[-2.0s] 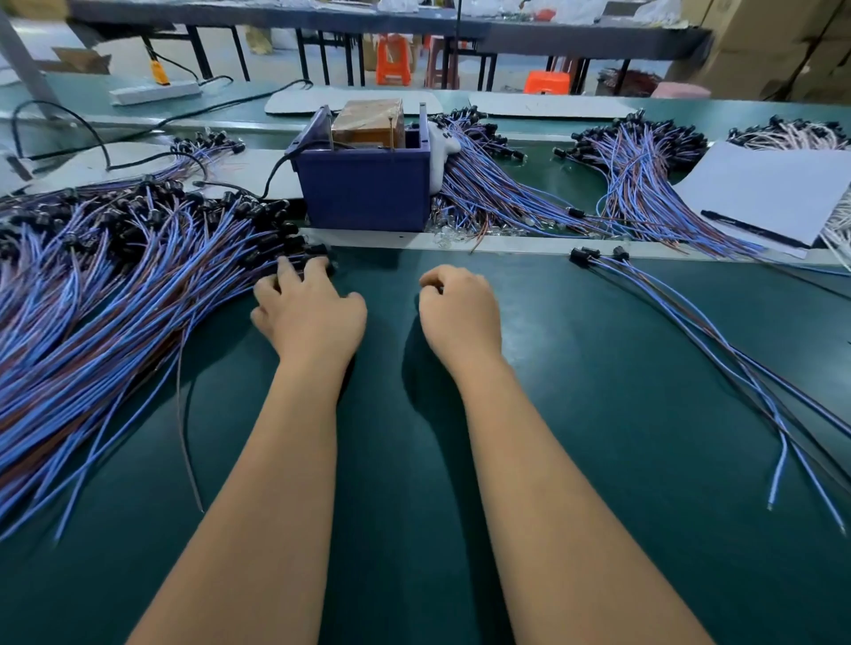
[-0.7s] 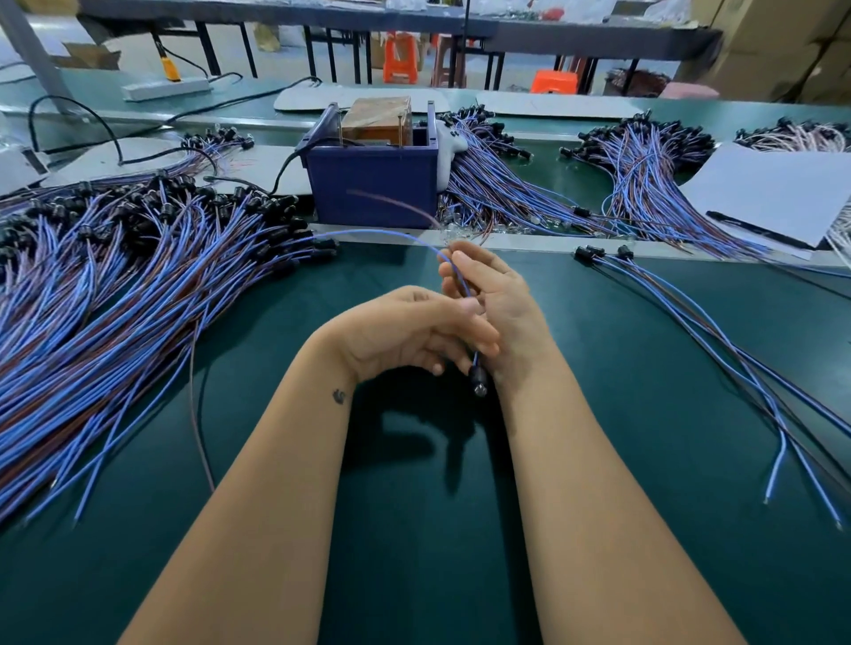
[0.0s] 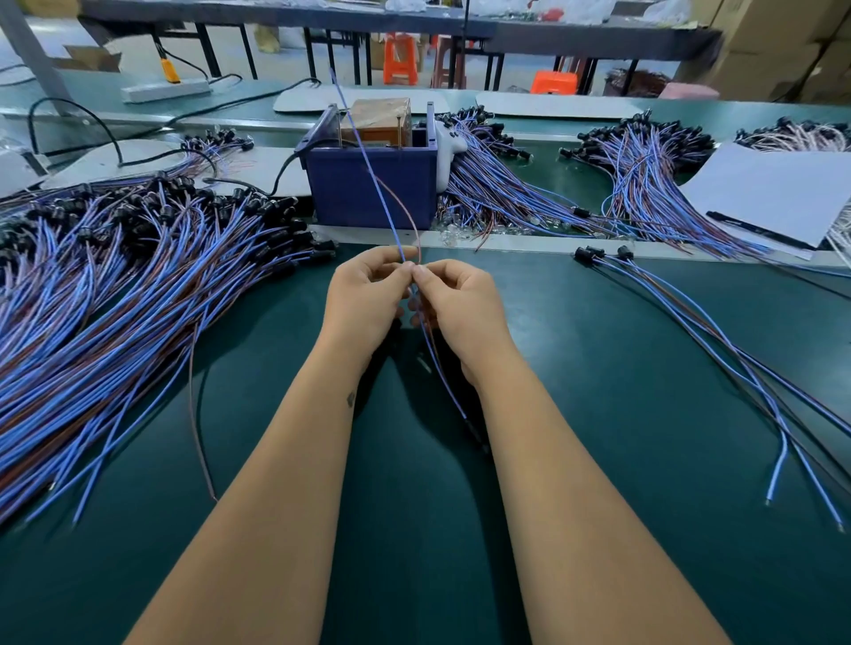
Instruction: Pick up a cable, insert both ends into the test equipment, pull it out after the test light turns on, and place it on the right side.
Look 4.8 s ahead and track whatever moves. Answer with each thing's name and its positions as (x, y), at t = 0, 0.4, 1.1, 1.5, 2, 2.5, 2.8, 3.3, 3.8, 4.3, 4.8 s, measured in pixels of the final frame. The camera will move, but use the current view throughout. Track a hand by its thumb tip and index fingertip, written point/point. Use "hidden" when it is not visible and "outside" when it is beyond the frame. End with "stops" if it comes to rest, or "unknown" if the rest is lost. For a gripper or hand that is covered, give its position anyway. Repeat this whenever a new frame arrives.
blue and brown cable with bulb socket: (414, 293) (391, 313) (379, 321) (378, 321) (376, 321) (375, 321) (373, 320) (372, 319) (407, 292) (427, 247) (482, 301)
left hand: (409, 268)/(420, 255) (383, 267)/(404, 259) (364, 265)/(388, 255) (365, 265)/(386, 253) (355, 267)/(374, 253) (349, 267)/(363, 255) (348, 265)/(361, 256) (346, 266)/(361, 253) (407, 255)/(417, 257) (378, 238)/(385, 231) (468, 317)/(483, 301)
right hand: (415, 272)/(408, 283) (432, 266)/(424, 257) (449, 262)/(440, 251) (435, 264)/(426, 255) (434, 264)/(424, 257) (429, 273)/(417, 263) (428, 271)/(416, 265) (428, 271)/(417, 263) (408, 276)/(400, 274) (444, 253)/(447, 260) (518, 247)/(508, 229)

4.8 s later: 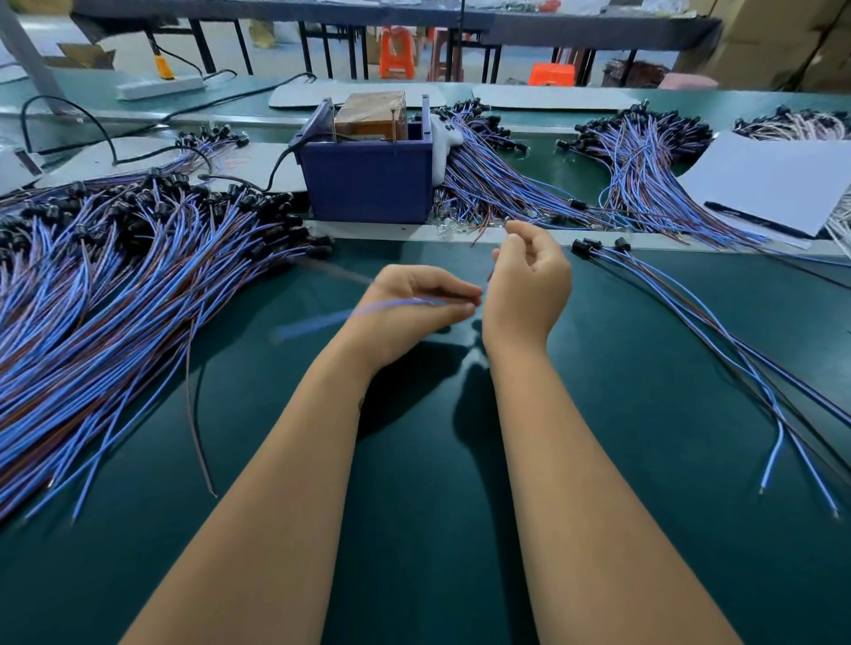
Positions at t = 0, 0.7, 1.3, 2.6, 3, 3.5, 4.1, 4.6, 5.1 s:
blue and brown cable with bulb socket: (479, 295) (515, 360) (707, 338) hidden hidden hidden hidden hidden hidden
blue and brown cable with bulb socket: hidden hidden hidden hidden hidden hidden (240, 292) (263, 285) (377, 247)
left hand: (464, 311)/(479, 295) (442, 323)/(471, 328) (442, 317)/(472, 323) (290, 287)/(274, 256) (304, 276)/(293, 256) (320, 282)/(307, 238) (348, 249)/(317, 243) (359, 242)/(364, 280) (427, 264)/(428, 306)
right hand: (514, 241)/(504, 222) (480, 309)/(464, 311) (608, 296)/(620, 292) (398, 297)/(383, 302) (398, 299)/(383, 303) (396, 298)/(381, 302) (397, 295)/(384, 290) (408, 272)/(400, 262) (443, 249)/(411, 254)

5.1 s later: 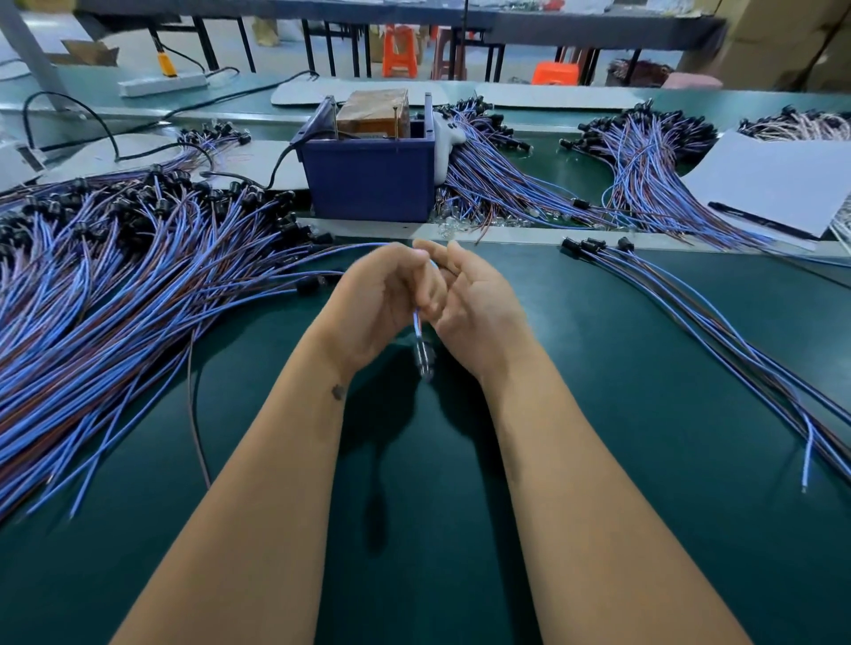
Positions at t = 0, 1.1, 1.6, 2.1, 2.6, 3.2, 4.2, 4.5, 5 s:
blue and brown cable with bulb socket: (379, 245) (407, 293) (370, 325) (363, 324) (354, 316) (355, 316) (356, 312) (400, 295) (393, 267)
left hand: (429, 262)/(430, 305) (381, 245)/(400, 250) (362, 243)/(383, 249) (344, 246)/(368, 246) (332, 253)/(352, 244) (333, 256)/(356, 247) (337, 253)/(357, 244) (389, 251)/(406, 243) (375, 235)/(376, 244)
right hand: (445, 247)/(412, 252) (414, 266)/(406, 270) (436, 248)/(427, 246) (438, 248)/(428, 241) (436, 258)/(421, 242) (432, 259)/(417, 241) (438, 256)/(423, 239) (419, 264)/(403, 248) (396, 277)/(394, 282)

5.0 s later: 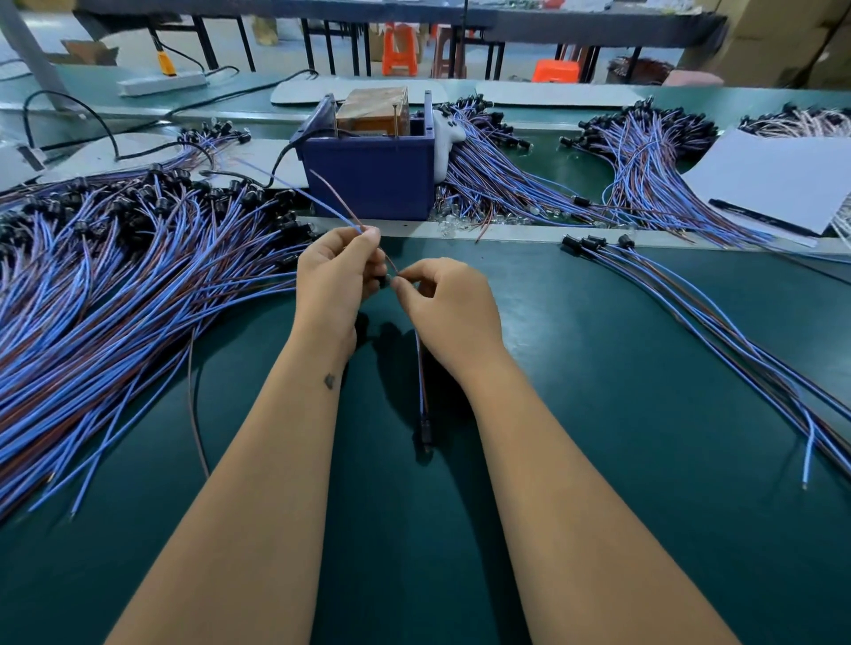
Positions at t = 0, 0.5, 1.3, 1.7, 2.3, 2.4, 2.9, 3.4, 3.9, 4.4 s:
blue and brown cable with bulb socket: (391, 265) (449, 251) (528, 352) (628, 318) (659, 320) stops
blue and brown cable with bulb socket: hidden hidden hidden hidden hidden hidden (228, 301) (227, 302) (264, 274) (410, 236)
left hand: (374, 234)/(375, 242) (419, 248)/(430, 255) (442, 304)/(475, 292) (429, 298)/(457, 305) (422, 286)/(444, 290) (418, 281)/(427, 293) (350, 280)/(347, 257) (336, 283)/(333, 254) (389, 246)/(399, 231) (459, 277)/(453, 322)
right hand: (395, 276)/(393, 280) (501, 235)/(483, 218) (490, 297)/(473, 287) (562, 293)/(565, 283) (484, 257)/(486, 244) (433, 266)/(415, 260) (414, 285)/(389, 283) (412, 287)/(385, 286) (435, 264)/(413, 259) (445, 247)/(430, 240)

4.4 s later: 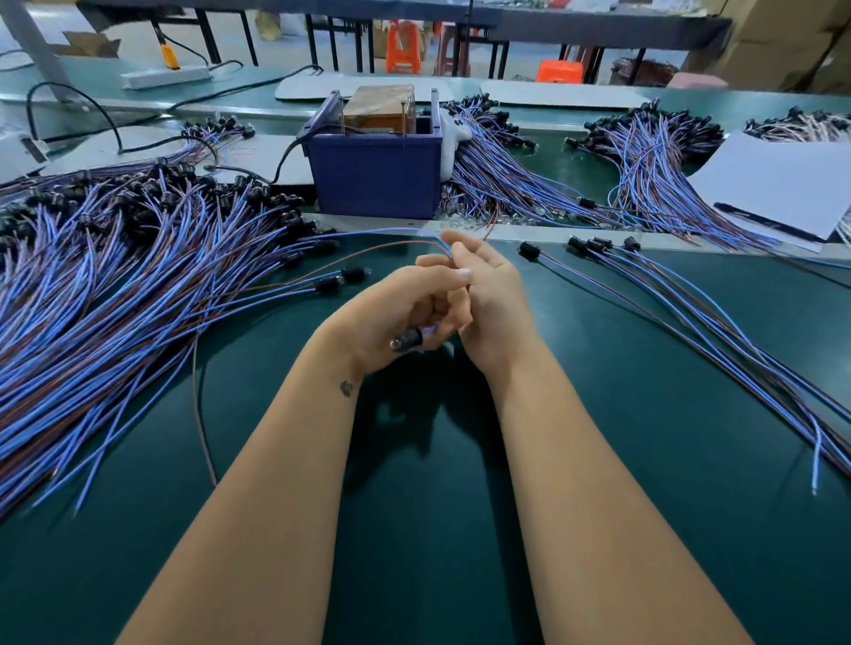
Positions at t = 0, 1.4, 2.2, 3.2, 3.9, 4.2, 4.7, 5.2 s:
blue and brown cable with bulb socket: (419, 235) (433, 301) (424, 310) (419, 312) (411, 291) (410, 250) (489, 312) (520, 349)
left hand: (468, 277)/(462, 322) (383, 254)/(406, 256) (370, 252)/(385, 262) (347, 255)/(364, 256) (409, 246)/(419, 252) (380, 229)/(383, 233) (462, 331)/(490, 315) (433, 309)/(477, 297)
right hand: (453, 246)/(438, 239) (438, 253)/(428, 264) (437, 262)/(426, 258) (433, 266)/(419, 259) (409, 266)/(401, 269) (418, 268)/(423, 284) (511, 245)/(500, 231) (518, 277)/(513, 250)

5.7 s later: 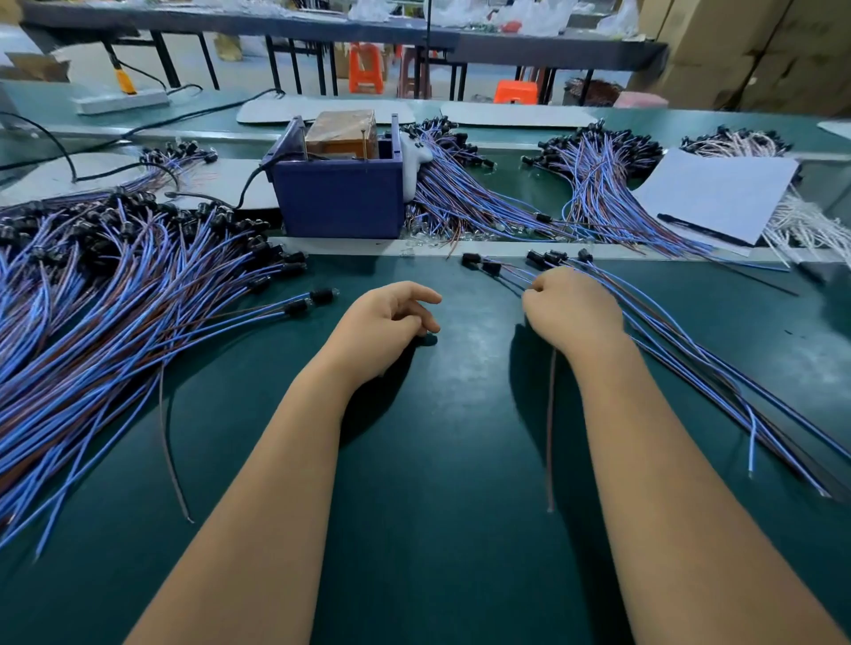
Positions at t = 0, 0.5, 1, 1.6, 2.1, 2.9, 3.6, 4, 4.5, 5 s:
blue and brown cable with bulb socket: (565, 343) (629, 353) stops
blue and brown cable with bulb socket: hidden hidden (181, 338) (246, 310) (368, 253) (390, 307) (368, 324) (343, 333) stops
left hand: (401, 323)/(439, 304) (393, 310)/(429, 303) (307, 303)/(295, 279) (353, 247)/(362, 235) (453, 304)/(464, 355) (380, 269)/(390, 260) (351, 270)/(366, 265) (324, 270)/(340, 259) stops
right hand: (542, 299)/(537, 308) (490, 281)/(503, 269) (429, 294)/(414, 296) (406, 268)/(386, 271) (423, 267)/(406, 273) (385, 293)/(382, 297) (404, 276)/(399, 287) (396, 281)/(389, 288) (399, 283)/(386, 290) (404, 278)/(390, 286)

